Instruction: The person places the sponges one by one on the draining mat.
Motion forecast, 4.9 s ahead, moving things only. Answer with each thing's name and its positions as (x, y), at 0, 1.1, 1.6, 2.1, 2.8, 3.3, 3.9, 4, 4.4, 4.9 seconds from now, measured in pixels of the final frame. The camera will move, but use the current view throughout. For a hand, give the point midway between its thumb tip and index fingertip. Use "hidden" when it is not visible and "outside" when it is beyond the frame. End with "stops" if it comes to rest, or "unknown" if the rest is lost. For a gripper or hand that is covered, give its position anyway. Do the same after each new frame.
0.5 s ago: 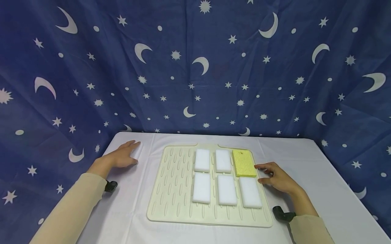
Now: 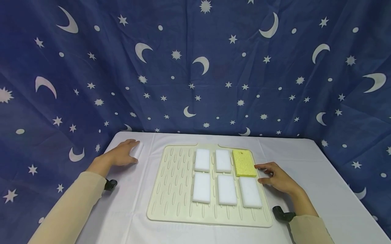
white rectangular sponge: (136, 150) (139, 149) (144, 150) (150, 150) (159, 152) (166, 153) (174, 155) (175, 155) (181, 156) hidden
left hand: (138, 151) (141, 150) (146, 149) (152, 150) (161, 151) (168, 154) (177, 156) (179, 156) (184, 157) unknown

